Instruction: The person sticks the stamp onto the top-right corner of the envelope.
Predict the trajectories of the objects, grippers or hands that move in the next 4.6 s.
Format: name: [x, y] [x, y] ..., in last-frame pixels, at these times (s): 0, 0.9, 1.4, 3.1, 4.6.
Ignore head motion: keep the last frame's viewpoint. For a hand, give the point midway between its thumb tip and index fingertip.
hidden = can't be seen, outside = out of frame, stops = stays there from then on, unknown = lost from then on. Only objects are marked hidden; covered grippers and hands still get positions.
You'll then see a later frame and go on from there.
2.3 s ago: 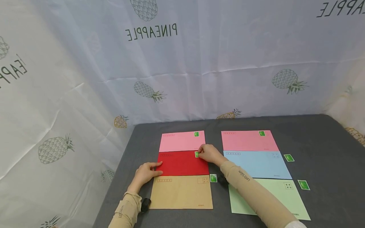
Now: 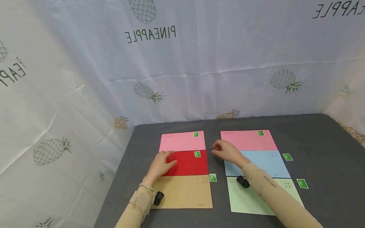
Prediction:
left hand: [175, 159] [203, 156] [218, 160] [236, 168] [236, 168]
right hand: [214, 152] [226, 152] [236, 154] [285, 153] [289, 157]

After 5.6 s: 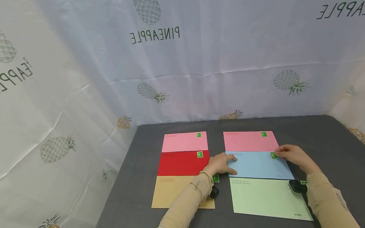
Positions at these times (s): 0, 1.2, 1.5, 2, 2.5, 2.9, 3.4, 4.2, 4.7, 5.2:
left hand: [239, 169] [238, 169] [239, 169] [239, 169] [239, 169] [239, 169] [238, 169] [237, 165] [238, 161] [232, 158]

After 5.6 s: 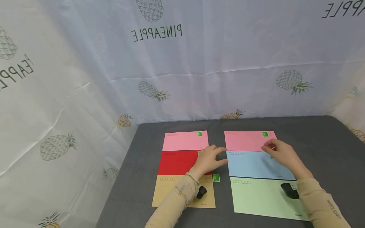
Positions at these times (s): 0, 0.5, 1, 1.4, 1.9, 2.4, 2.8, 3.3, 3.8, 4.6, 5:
left hand: [228, 157] [220, 159] [212, 161] [207, 162] [198, 168] [189, 173] [183, 181] [178, 188] [174, 191] [167, 193] [165, 193]
right hand: [265, 149] [254, 151] [244, 154] [237, 158] [228, 166] [219, 173] [216, 178] [215, 180] [218, 181] stops

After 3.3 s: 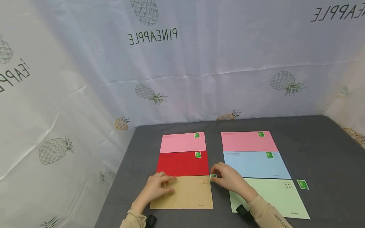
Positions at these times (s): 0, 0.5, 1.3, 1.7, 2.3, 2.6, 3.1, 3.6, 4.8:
green postage stamp: [213, 179] [213, 179] [213, 179] [214, 179] [214, 180] [214, 181] [213, 179] [201, 179] [201, 180]
left hand: [175, 189] [172, 192] [164, 194] stops
right hand: [212, 180] [214, 181] [215, 180] [216, 181] [217, 181] [216, 181] [214, 178] [203, 178] [202, 180]

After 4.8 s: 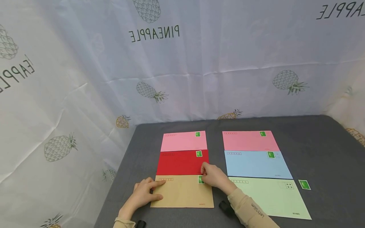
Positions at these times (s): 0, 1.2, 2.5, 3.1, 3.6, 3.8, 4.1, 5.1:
left hand: [163, 192] [164, 192] [164, 192] [165, 191] [170, 187] [175, 185] [181, 182] [209, 175]
right hand: [203, 179] [203, 182] [203, 183] [203, 181] [205, 179] [207, 179] [214, 180] [252, 175]

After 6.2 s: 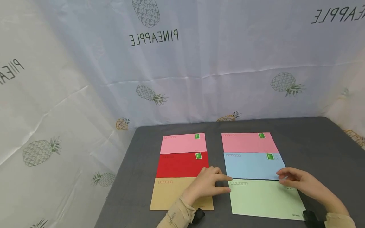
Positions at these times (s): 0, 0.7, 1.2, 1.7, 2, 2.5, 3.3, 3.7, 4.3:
green postage stamp: hidden hidden [303, 186] [303, 185] [303, 186] [305, 186] [294, 183] [284, 184] [283, 185]
left hand: [232, 188] [238, 195] stops
right hand: [281, 179] [300, 183] [306, 184] [306, 184] [306, 185] [309, 186] [300, 181] [289, 181] [286, 183]

